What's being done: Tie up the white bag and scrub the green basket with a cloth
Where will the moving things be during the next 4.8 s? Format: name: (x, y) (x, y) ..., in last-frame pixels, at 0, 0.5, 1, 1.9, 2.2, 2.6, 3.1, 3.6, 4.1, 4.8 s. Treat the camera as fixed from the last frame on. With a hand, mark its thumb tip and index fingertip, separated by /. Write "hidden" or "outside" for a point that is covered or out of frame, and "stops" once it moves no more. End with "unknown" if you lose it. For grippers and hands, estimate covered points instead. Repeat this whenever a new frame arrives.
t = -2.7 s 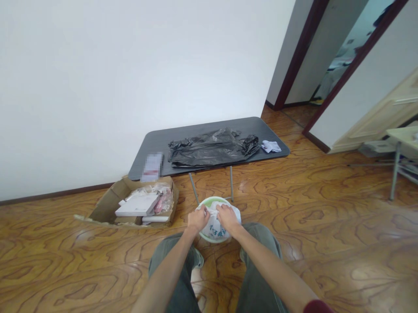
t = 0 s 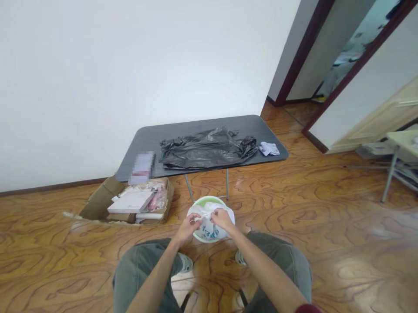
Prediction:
left hand: (204, 221)/(199, 220) (207, 220)/(207, 214) (206, 218)/(208, 215) (207, 218)/(209, 217) (206, 217)/(208, 218) (203, 213)/(207, 217) (206, 206)/(206, 211) (201, 208)/(203, 206) (206, 211)/(201, 210) (202, 214)/(204, 215)

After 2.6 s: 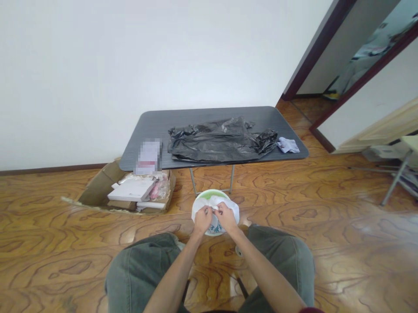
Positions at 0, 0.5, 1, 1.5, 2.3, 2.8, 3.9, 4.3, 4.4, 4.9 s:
white plastic bag: (215, 216) (214, 215) (214, 215) (215, 215) (215, 215) (215, 216) (211, 224) (213, 228) stops
left hand: (210, 206)/(213, 210) (214, 200)/(213, 205) (208, 201)/(209, 199) (213, 205)/(207, 204) (208, 208)/(210, 208) (207, 206)/(207, 206) (208, 210)/(206, 213) (210, 212)/(210, 214) (210, 214)/(211, 217) (210, 212)/(208, 214)
right hand: (216, 210)/(215, 210) (214, 207)/(214, 211) (218, 210)/(217, 215) (222, 209)/(221, 211) (217, 210)/(217, 211) (219, 211)/(219, 211) (218, 221)/(215, 218) (219, 227)/(217, 225) (219, 230)/(217, 228) (218, 225)/(217, 223)

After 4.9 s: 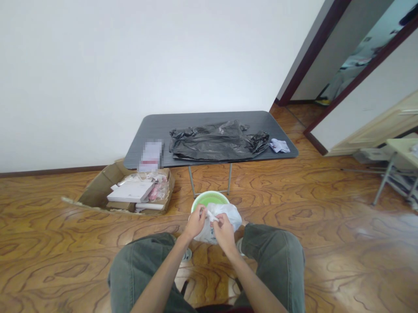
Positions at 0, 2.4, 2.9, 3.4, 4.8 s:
left hand: (208, 208)/(207, 211) (208, 214)/(201, 224) (202, 211)/(197, 223) (215, 213)/(212, 218) (205, 213)/(200, 221)

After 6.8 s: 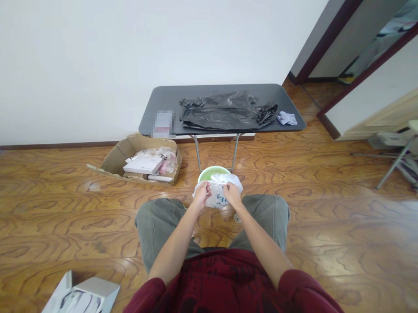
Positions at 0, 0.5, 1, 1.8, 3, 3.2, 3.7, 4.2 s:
white plastic bag: (218, 191) (218, 191) (218, 192) (220, 192) (244, 172) (254, 169) (259, 175) (259, 174)
left hand: (210, 179)/(209, 186) (212, 188)/(208, 188) (209, 184)/(212, 188) (215, 189)/(214, 182) (226, 180)/(225, 173) (226, 180)/(228, 177) (222, 188)/(220, 192) (218, 187)/(215, 193)
right hand: (225, 185)/(224, 191) (225, 186)/(222, 184) (222, 190)/(223, 189) (220, 182)/(220, 187) (262, 158)/(257, 161) (275, 157)/(270, 158) (271, 169)/(269, 172) (270, 168)/(267, 168)

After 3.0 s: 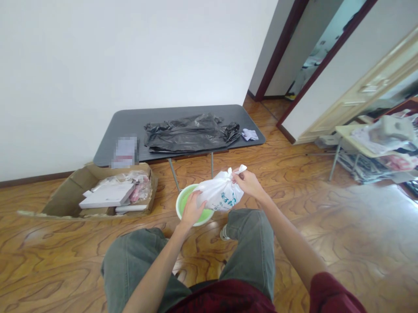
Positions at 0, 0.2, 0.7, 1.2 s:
white plastic bag: (220, 190) (229, 185) (237, 188) (236, 187)
left hand: (204, 201)/(203, 193) (204, 200)/(206, 197) (201, 211)/(200, 215) (197, 211)/(195, 216)
right hand: (233, 174)/(230, 178) (246, 171)/(242, 172) (247, 180)/(246, 183) (245, 179)/(243, 180)

